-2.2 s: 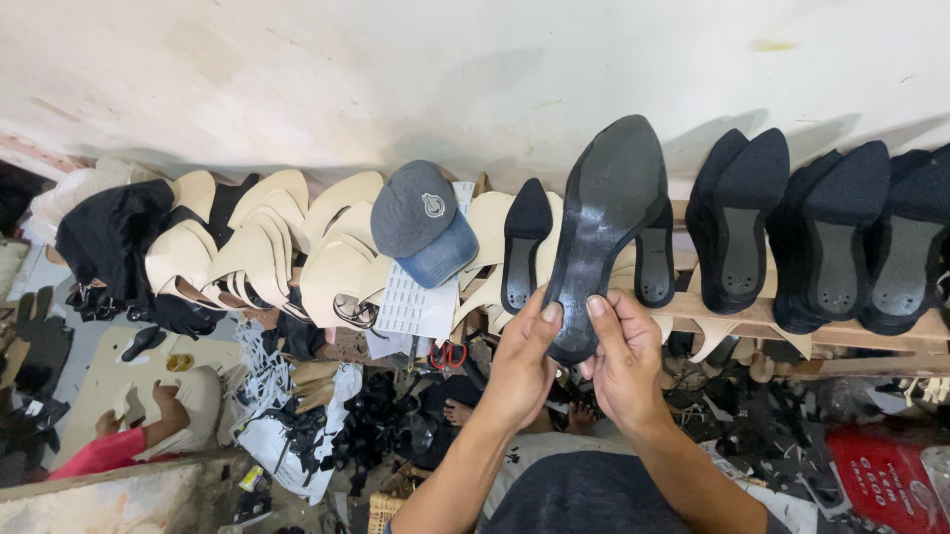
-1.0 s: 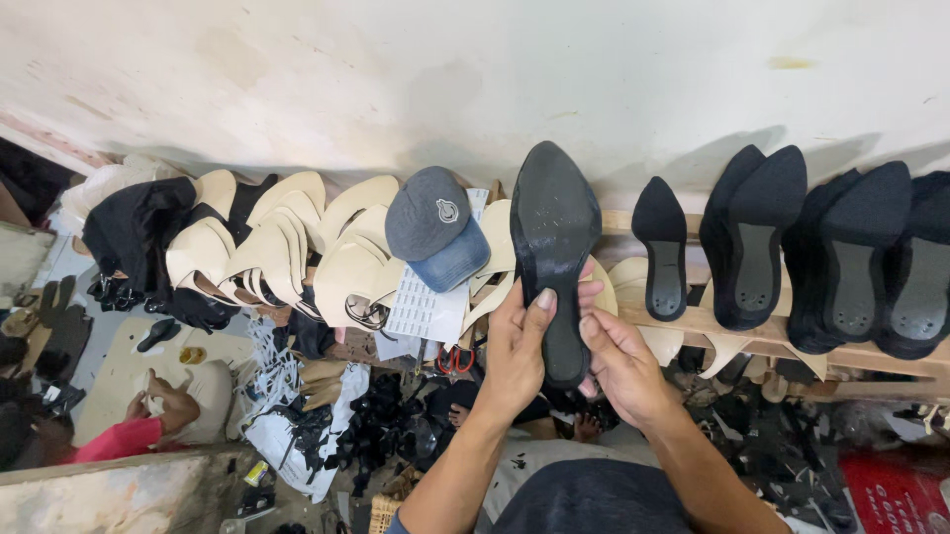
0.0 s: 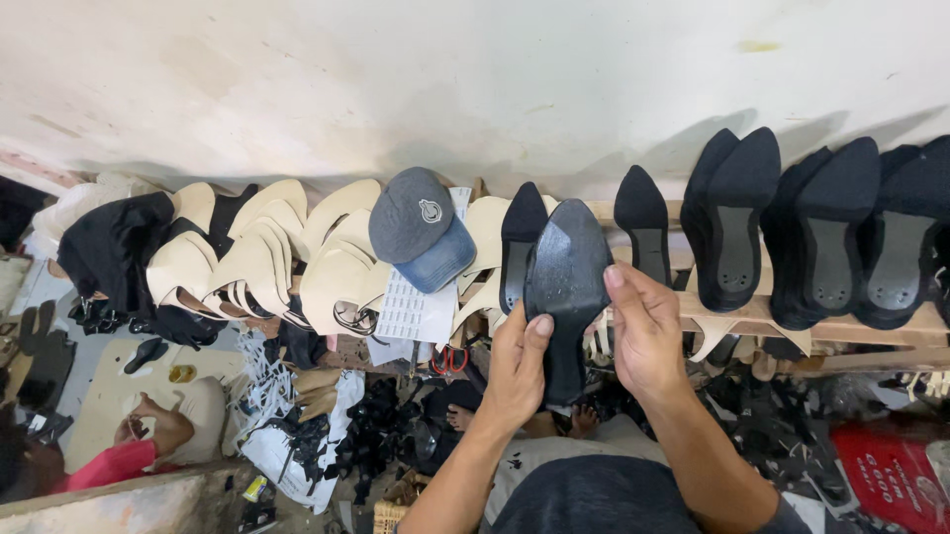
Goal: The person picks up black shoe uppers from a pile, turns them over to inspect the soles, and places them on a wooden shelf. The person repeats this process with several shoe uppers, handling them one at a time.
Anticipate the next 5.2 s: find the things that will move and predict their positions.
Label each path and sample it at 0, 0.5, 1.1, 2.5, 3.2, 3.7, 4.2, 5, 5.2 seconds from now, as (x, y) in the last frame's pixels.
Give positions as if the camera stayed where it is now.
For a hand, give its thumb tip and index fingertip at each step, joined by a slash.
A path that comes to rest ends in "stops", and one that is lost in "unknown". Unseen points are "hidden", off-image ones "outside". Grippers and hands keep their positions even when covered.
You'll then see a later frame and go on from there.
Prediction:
black pointed shoe sole: (566, 300) (552, 320) (520, 286) (644, 258) outside (839, 180) (698, 194) (740, 212) (740, 212)
black pointed shoe sole: (521, 237) (521, 237) (521, 237) (533, 239) (528, 234) (558, 225) (585, 238) (588, 237) (608, 265)
left hand: (541, 314)/(564, 292) (516, 277)/(531, 297) (510, 286)/(540, 275) (531, 284)/(524, 263) (527, 249)/(522, 241) (548, 238)/(555, 226) (563, 244)/(583, 239) (563, 261)/(579, 246) (598, 282)/(576, 255)
right hand: (620, 272)/(585, 269) (584, 297)/(574, 313) (553, 350)/(557, 311) (644, 318)/(667, 281) (923, 302)/outside (805, 251)/(863, 220) (710, 258)/(749, 226) (661, 291)/(671, 262) (602, 318)/(604, 287)

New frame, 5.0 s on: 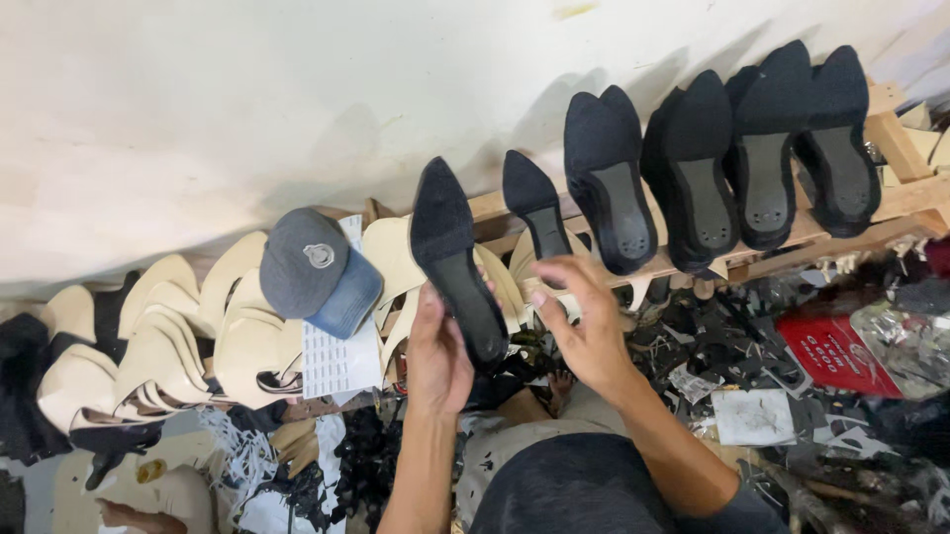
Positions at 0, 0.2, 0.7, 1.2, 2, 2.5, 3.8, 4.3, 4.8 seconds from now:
black pointed shoe sole: (454, 260) (480, 284) (459, 317) (440, 314) (437, 308) (448, 293) (409, 328) (407, 313) (444, 287)
left hand: (433, 295)/(452, 269) (474, 306)/(447, 281) (425, 333)/(459, 313) (408, 327)/(444, 310) (411, 331)/(448, 301) (448, 362)/(450, 315) (364, 330)/(400, 305) (395, 323)/(435, 308) (448, 321)/(471, 297)
right hand: (540, 294)/(540, 263) (490, 340)/(487, 304) (501, 317)/(481, 330) (476, 348)/(464, 364) (485, 349)/(459, 352) (485, 335)/(460, 340) (476, 349)/(449, 341) (470, 357)/(457, 354) (480, 353)/(483, 299)

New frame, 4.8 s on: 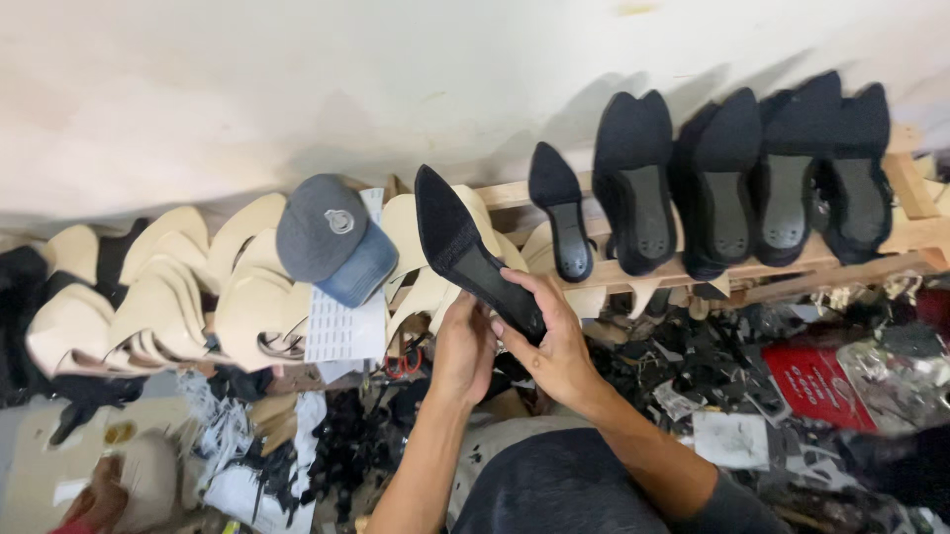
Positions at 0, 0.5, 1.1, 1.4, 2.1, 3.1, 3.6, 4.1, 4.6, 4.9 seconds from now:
black pointed shoe sole: (473, 257) (883, 152) hidden hidden hidden hidden hidden hidden hidden hidden
stack of cream shoe uppers: (68, 326) (68, 326) (68, 326) (68, 326) (68, 326) (68, 326) (68, 326) (57, 326) (52, 336) (43, 343)
left hand: (471, 291)/(495, 272) (482, 339)/(500, 326) (452, 370)/(461, 352) (362, 398)/(371, 382) (133, 385)/(131, 380) (82, 337)/(93, 336) (113, 344)/(106, 340) (60, 325)/(53, 317) (65, 331)/(61, 323) (68, 349)/(67, 340)
right hand: (503, 323)/(513, 271) (858, 215)/(898, 186) (465, 298)/(460, 290) (368, 346)/(362, 341) (273, 409)/(274, 403) (207, 418)/(207, 410) (191, 417)/(192, 406) (204, 412)/(202, 397) (227, 405)/(230, 396) (111, 415)/(135, 403)

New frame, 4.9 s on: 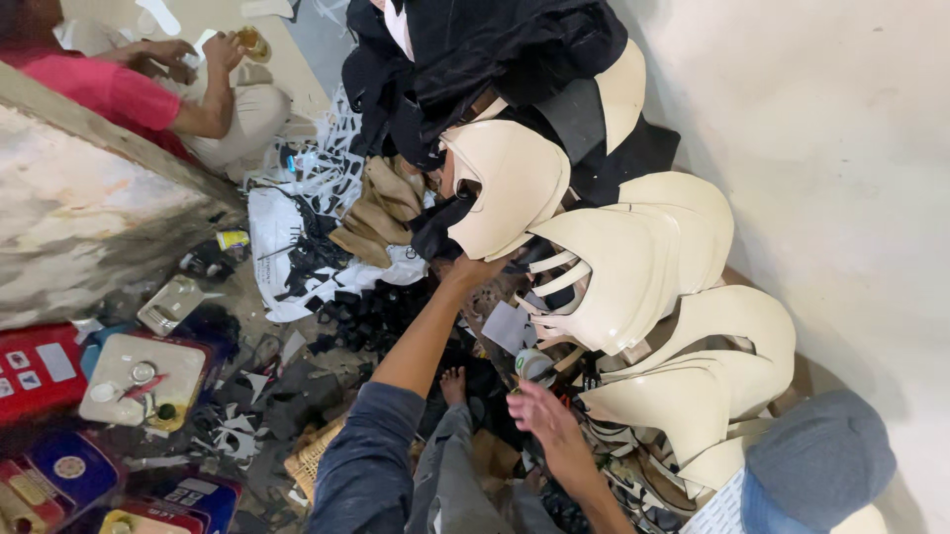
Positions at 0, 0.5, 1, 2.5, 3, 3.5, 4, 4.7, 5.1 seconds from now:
stack of cream shoe uppers: (509, 181) (486, 199) (438, 200) (101, 369) (626, 254) (607, 302) stops
black pointed shoe sole: hidden (518, 268) (503, 274) (494, 386) outside outside outside outside outside
left hand: (534, 242)/(533, 220) (527, 277)/(517, 239) (464, 219)/(465, 215) outside/(312, 506) (755, 396)/(746, 392) outside outside outside outside
right hand: (526, 406)/(521, 381) (530, 253)/(523, 256) (517, 271)/(512, 265) (510, 361)/(496, 360) outside/(567, 515) outside outside outside outside

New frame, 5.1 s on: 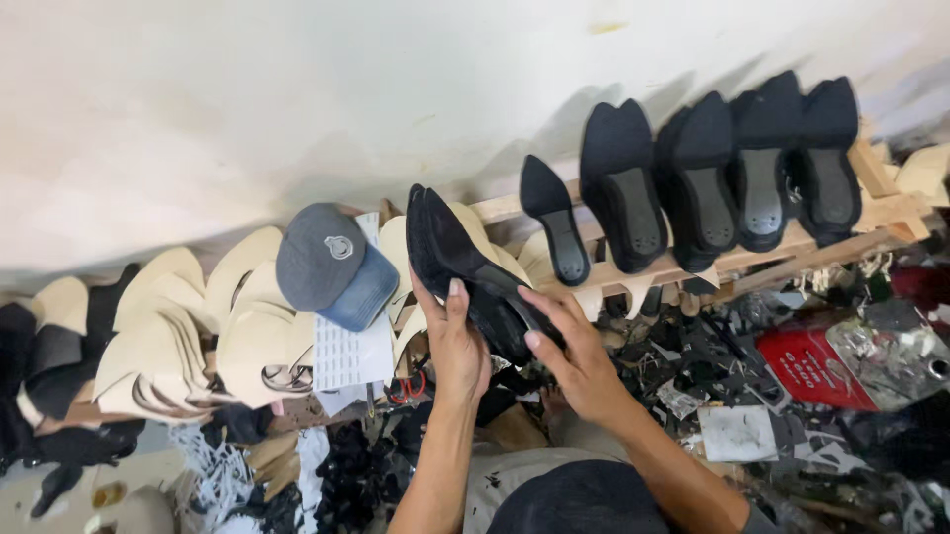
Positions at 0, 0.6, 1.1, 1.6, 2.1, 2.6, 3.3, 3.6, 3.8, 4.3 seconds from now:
black pointed shoe sole: (478, 270) (706, 197) (680, 196) (682, 192) (696, 193) (661, 206) (594, 213) (601, 210) (603, 207) (596, 245)
black pointed shoe sole: hidden (525, 278) (523, 264) (508, 245) (517, 247) (524, 224) stops
left hand: (451, 285)/(418, 254) (489, 270)/(539, 264) (527, 267)/(501, 237) (509, 254)/(488, 227) (514, 256)/(489, 230) (556, 256)/(547, 236) (564, 246)/(581, 262) (582, 276)/(588, 251) (577, 285)/(581, 257) (558, 283)/(567, 274)
right hand: (531, 338)/(524, 294) (723, 272)/(668, 257) (677, 262)/(641, 241) (670, 268)/(648, 238) (679, 271)/(663, 239) (654, 279)/(634, 246) (603, 283)/(595, 234) (605, 285)/(600, 238) (601, 290)/(597, 242) (596, 307)/(586, 259)

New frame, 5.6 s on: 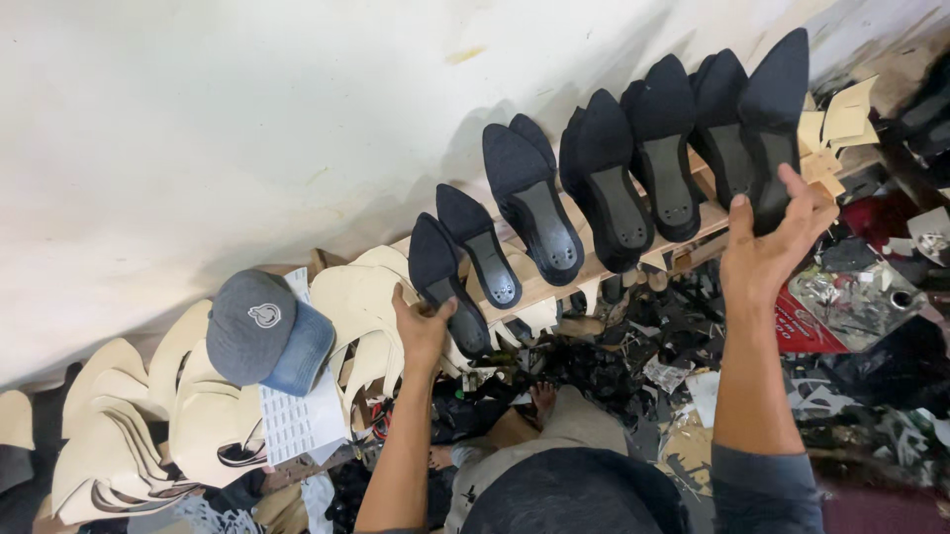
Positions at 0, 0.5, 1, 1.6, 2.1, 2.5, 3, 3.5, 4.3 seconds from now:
black pointed shoe sole: (773, 131) (723, 127) (723, 127) (723, 127) (723, 127) (723, 127) (723, 127) (723, 127) hidden
black pointed shoe sole: (447, 283) (408, 289) (415, 272) (404, 280) (441, 253) (544, 196) (566, 204) (775, 87) (703, 115)
black pointed shoe sole: hidden hidden hidden hidden (400, 277) (406, 271) (424, 268) (426, 271) (458, 258)
left hand: (452, 301)/(407, 283) (402, 292)/(411, 281) (380, 305)/(411, 281) (393, 292)/(437, 269) (379, 299)/(424, 282) (368, 301)/(427, 276) (383, 290)/(440, 267) (394, 295)/(440, 272) (441, 283)/(471, 271)
right hand: (736, 209)/(775, 180) (554, 258)/(547, 239) (454, 331)/(454, 269) (439, 343)/(462, 264) (518, 269)/(475, 283) (608, 232)/(562, 226) (635, 240)/(597, 235) (756, 155)/(786, 125) (484, 343)/(490, 276)

